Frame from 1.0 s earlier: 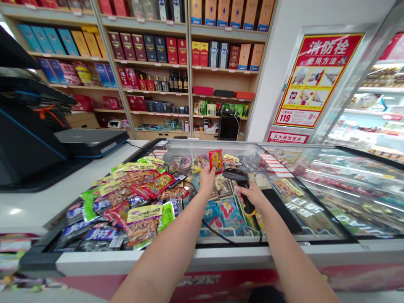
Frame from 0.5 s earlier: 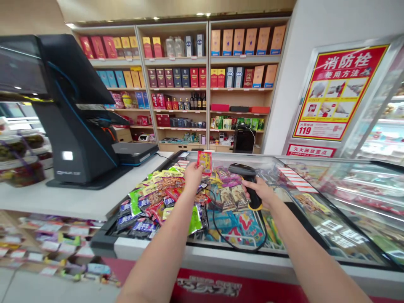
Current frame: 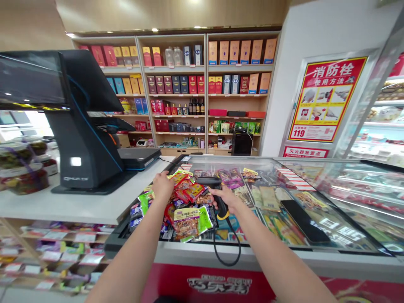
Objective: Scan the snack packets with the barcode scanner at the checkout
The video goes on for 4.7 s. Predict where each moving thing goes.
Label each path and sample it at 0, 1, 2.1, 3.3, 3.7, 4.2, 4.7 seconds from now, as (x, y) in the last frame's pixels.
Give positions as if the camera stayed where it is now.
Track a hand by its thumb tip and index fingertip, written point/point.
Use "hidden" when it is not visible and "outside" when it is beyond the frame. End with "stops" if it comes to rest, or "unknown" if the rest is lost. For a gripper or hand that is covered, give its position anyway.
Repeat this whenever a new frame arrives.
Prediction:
black and yellow barcode scanner: (216, 192) (286, 180) (275, 191) (271, 191) (252, 189) (213, 198) (216, 202)
yellow-topped purple snack packet: (250, 174) (253, 173) (238, 173) (237, 176) (226, 174) (183, 194) (184, 202)
left hand: (171, 179)/(169, 174) (252, 169)/(243, 170) (241, 175)/(236, 173) (239, 182)/(235, 177) (230, 178)/(225, 175) (185, 200)/(181, 197) (187, 205)/(182, 196)
right hand: (207, 191)/(211, 193) (277, 176)/(280, 179) (265, 188)/(268, 193) (261, 190)/(262, 193) (245, 192)/(250, 196) (207, 208)/(213, 207) (208, 211)/(214, 211)

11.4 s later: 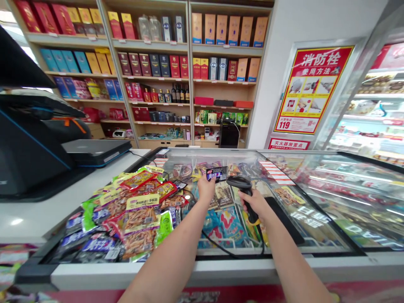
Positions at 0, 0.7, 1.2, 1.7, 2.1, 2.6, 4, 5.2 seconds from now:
black and yellow barcode scanner: (246, 193) (245, 194) (255, 189) (260, 192) (244, 187) (244, 190) (244, 197) (308, 217)
black and purple snack packet: (216, 174) (218, 174) (216, 171) (219, 165) (214, 169) (213, 172) (131, 172) (129, 178)
left hand: (213, 177)/(213, 175) (215, 178)/(214, 177) (214, 175)/(215, 175) (218, 167)/(216, 167) (210, 172)/(210, 172) (210, 174)/(210, 174) (126, 174)/(117, 171) (275, 185)/(268, 183)
right hand: (235, 193)/(241, 196) (234, 195)/(242, 199) (246, 183)/(247, 186) (251, 189)/(250, 188) (235, 185)/(239, 187) (234, 189)/(241, 195) (230, 198)/(236, 206) (307, 205)/(303, 206)

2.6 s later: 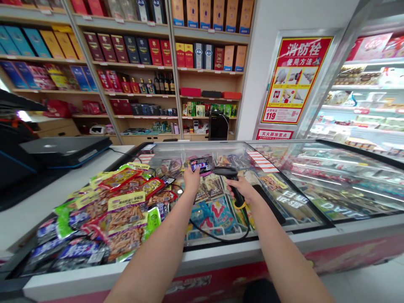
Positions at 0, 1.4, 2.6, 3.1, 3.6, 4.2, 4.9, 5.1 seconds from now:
black and yellow barcode scanner: (232, 181) (231, 188) (289, 201) (305, 208) (286, 191) (216, 181) stops
black and purple snack packet: (201, 166) (108, 172) (108, 179) stops
yellow-topped purple snack packet: (272, 183) (272, 183) (269, 182) (270, 179) (226, 166) (181, 164) (185, 163) (185, 163)
left hand: (198, 168)/(198, 168) (104, 174)/(94, 172) (261, 174)/(254, 173) (269, 185)/(264, 175) (228, 167)/(223, 166) (180, 164)/(180, 163) (184, 166)/(183, 162) (184, 166)/(184, 163)
right hand: (222, 181)/(229, 186) (217, 190)/(223, 197) (288, 190)/(284, 192) (306, 199)/(300, 200) (283, 181)/(281, 183) (206, 181)/(212, 186) (205, 187)/(213, 190) (206, 187)/(214, 190)

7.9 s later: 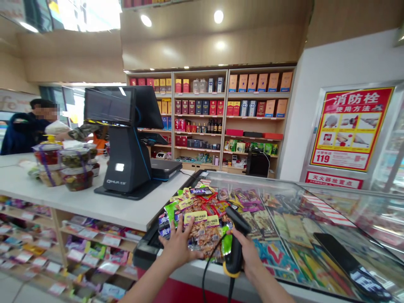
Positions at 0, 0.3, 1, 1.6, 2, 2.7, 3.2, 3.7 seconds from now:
black and yellow barcode scanner: (237, 237) hidden hidden (310, 207) (289, 199) (393, 198) (310, 240) (311, 247)
yellow-topped purple snack packet: (210, 229) (210, 229) (211, 220) hidden hidden hidden hidden (206, 228)
yellow-topped purple snack packet: (195, 225) (196, 222) (193, 224) (186, 230) stops
left hand: (197, 253)/(191, 219) (201, 245)/(194, 216) (198, 236)/(193, 212) (223, 200)/(222, 194) (236, 203)/(235, 193) (227, 196)/(226, 196) (232, 195)/(220, 191) (210, 186)/(204, 185)

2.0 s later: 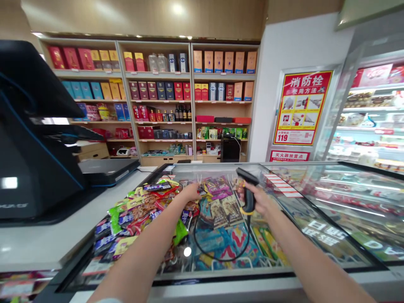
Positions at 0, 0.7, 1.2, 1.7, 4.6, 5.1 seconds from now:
black and yellow barcode scanner: (249, 188) (332, 177) (264, 231) (266, 235) hidden (261, 218)
left hand: (200, 199)/(200, 188) (187, 195)/(187, 195) (193, 193)/(181, 191) (168, 187)/(161, 186) unknown
right hand: (242, 182)/(245, 184) (328, 166)/(317, 168) (262, 221)/(256, 221) (263, 223)/(258, 225) unknown

